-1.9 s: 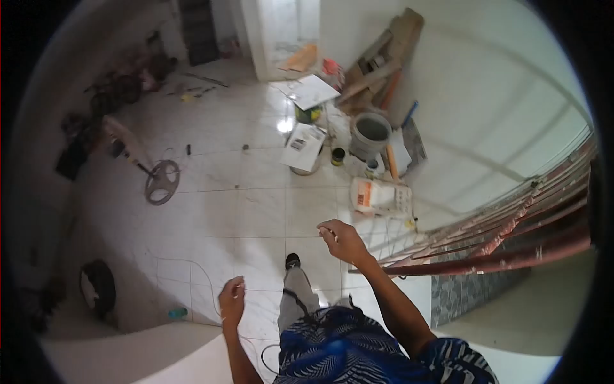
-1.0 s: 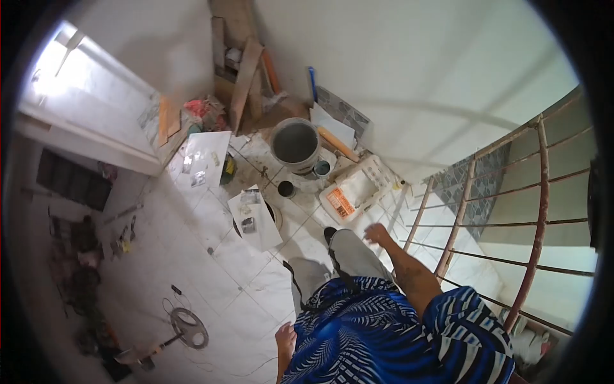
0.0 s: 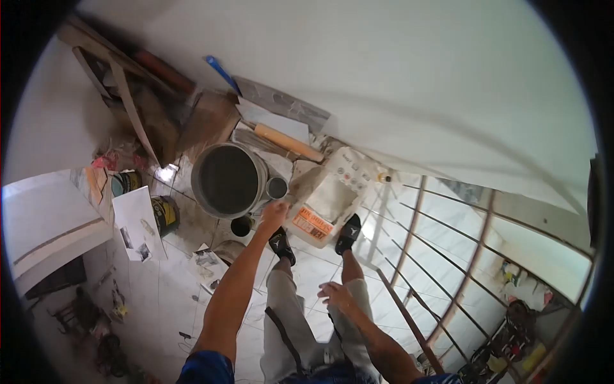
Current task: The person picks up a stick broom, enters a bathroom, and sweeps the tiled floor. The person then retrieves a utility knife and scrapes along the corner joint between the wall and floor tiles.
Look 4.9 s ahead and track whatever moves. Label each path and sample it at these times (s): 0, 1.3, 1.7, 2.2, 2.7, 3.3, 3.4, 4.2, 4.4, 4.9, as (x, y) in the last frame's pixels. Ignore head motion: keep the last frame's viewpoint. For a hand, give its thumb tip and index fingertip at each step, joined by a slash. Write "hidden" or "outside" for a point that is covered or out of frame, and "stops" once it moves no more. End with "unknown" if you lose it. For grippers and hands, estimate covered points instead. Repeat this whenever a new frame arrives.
stick broom: (270, 146) (295, 150) (279, 209) outside outside outside outside outside outside outside
left hand: (286, 203)/(288, 206) (304, 162)/(309, 164) (306, 303)/(314, 276) outside outside outside outside outside outside outside
right hand: (324, 287)/(320, 287) (345, 237)/(333, 240) (298, 323)/(312, 292) outside outside outside outside outside outside outside

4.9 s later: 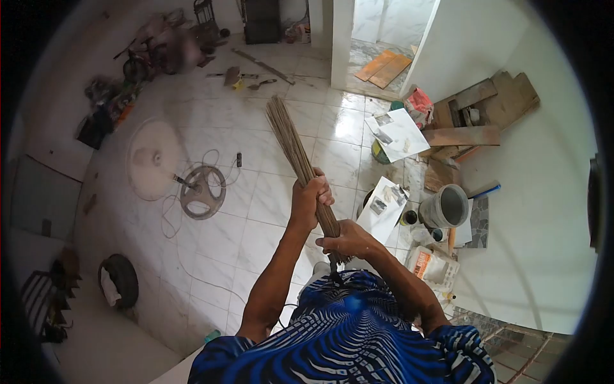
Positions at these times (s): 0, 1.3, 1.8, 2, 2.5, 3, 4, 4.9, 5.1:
stick broom: (307, 178) (356, 56) (372, 130) (364, 125) (391, 80) (405, 61) (409, 24) (417, 24) (421, 23)
left hand: (323, 177)/(321, 172) (308, 75)/(322, 83) (274, 78)/(276, 84) (274, 81)/(275, 86) (327, 52)/(327, 57) (351, 56)/(350, 59) (370, 35)/(370, 37) (382, 9)/(381, 11) (391, 13)/(389, 16)
right hand: (320, 242)/(329, 246) (323, 62)/(323, 67) (358, 140)/(360, 146) (347, 130)/(345, 134) (381, 84)/(381, 87) (399, 61)/(404, 66) (410, 24)/(414, 29) (415, 22)/(417, 28) (419, 22)/(420, 26)

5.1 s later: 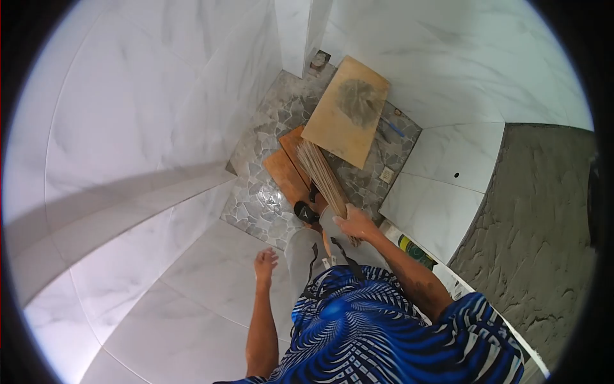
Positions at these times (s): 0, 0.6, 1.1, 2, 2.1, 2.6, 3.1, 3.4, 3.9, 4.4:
stick broom: (328, 187) (293, 119) (301, 107) (321, 92) (318, 92) (310, 97) (310, 103) (310, 101) (307, 103) (296, 111)
left hand: (269, 251)/(271, 248) (261, 164)/(262, 161) (281, 148)/(283, 140) (276, 163)/(281, 156) (275, 158)/(280, 152) (273, 161)/(277, 155) (277, 159)/(280, 153) (282, 169)/(284, 160) (269, 170)/(271, 163) (277, 168)/(280, 166)
right hand: (337, 218)/(345, 212) (284, 130)/(286, 134) (287, 118)/(300, 118) (315, 98)/(321, 99) (312, 99)/(319, 99) (309, 107)/(315, 102) (313, 114)/(319, 107) (312, 109)/(317, 101) (305, 116)/(311, 108) (297, 125)/(303, 117)

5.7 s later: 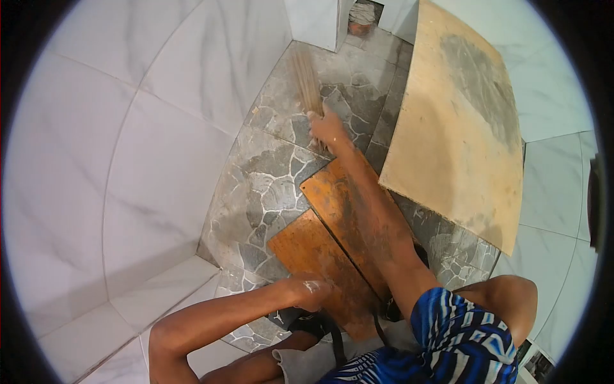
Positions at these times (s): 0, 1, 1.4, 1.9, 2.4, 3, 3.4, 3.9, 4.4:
stick broom: (312, 96) (333, 105) (322, 101) (313, 84) (324, 90) (319, 90) (327, 97) (298, 88) (293, 85)
single thin broom stick: hidden hidden hidden hidden hidden (276, 104) (260, 98) (267, 97) (248, 129)
left hand: (314, 301)/(318, 297) (315, 303)/(322, 300) (317, 305)/(319, 301) (314, 306)/(328, 299) (314, 304)/(326, 297) (299, 240)/(297, 237) (279, 114)/(265, 108) (268, 113)/(260, 109) (250, 146)/(243, 153)
right hand: (311, 115)/(311, 112) (325, 117)/(323, 120) (319, 118)/(318, 118) (320, 105)/(324, 96) (331, 105)/(331, 102) (321, 108)/(326, 105) (325, 122)/(330, 116) (299, 108)/(304, 105) (286, 102)/(297, 98)

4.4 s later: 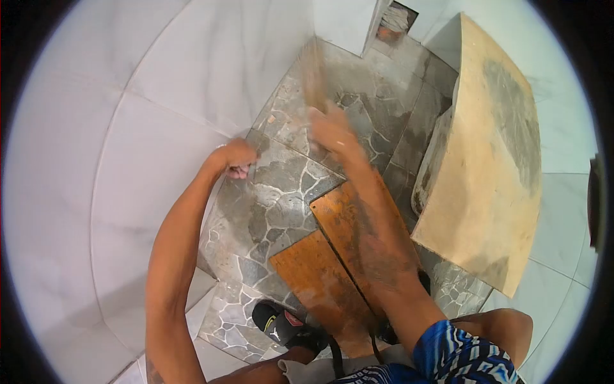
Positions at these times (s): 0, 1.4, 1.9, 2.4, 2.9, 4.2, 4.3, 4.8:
stick broom: (316, 91) (356, 132) (357, 139) (388, 105) (392, 100) (338, 151) (352, 121) (309, 200)
single thin broom stick: (259, 139) hidden (264, 203) (264, 188) (275, 200) (234, 208) (238, 207) (225, 155)
left hand: (259, 156)/(250, 164) (278, 213)/(269, 218) (272, 179)/(268, 184) (264, 173)/(257, 181) (275, 184)/(267, 189) (238, 186)/(233, 192) (242, 169)/(237, 177) (244, 104)/(240, 118)
right hand: (306, 112)/(317, 107) (347, 145)/(344, 143) (358, 178)/(373, 155) (377, 135)/(390, 127) (380, 120)/(393, 113) (359, 183)/(362, 150) (354, 150)/(363, 126) (352, 226)/(341, 189)

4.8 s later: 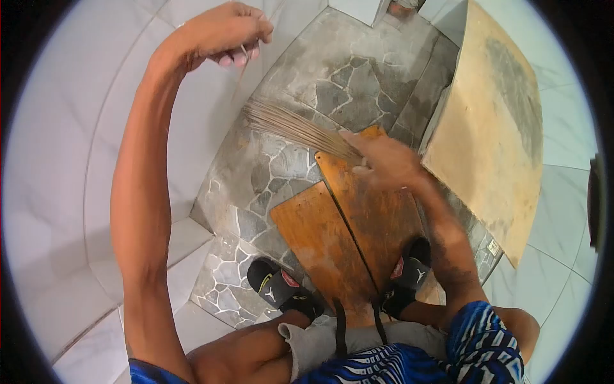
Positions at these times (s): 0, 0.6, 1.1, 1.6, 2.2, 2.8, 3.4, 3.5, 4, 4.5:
stick broom: (317, 137) (291, 166) (353, 65) (292, 175) (327, 141) (311, 148) (319, 139) (319, 123) (329, 117) (331, 107)
single thin broom stick: (246, 63) (242, 75) (234, 89) (256, 84) (234, 110) (233, 119) (270, 90) (286, 70) (295, 61) (311, 53)
left hand: (267, 28)/(261, 43) (267, 45)/(261, 57) (258, 51)/(247, 62) (281, 63)/(265, 76) (261, 73)/(245, 87) (262, 82)/(245, 95) (265, 56)/(268, 67) (275, 42)/(280, 51) (293, 35)/(288, 51) (314, 32)/(307, 44)
right hand: (359, 166)/(350, 129) (326, 208)/(318, 173) (356, 86)/(362, 75) (336, 215)/(327, 176) (350, 178)/(351, 142) (334, 183)/(331, 145) (323, 170)/(326, 144) (326, 162)/(330, 135) (324, 156)/(331, 129) (323, 144)/(333, 117)

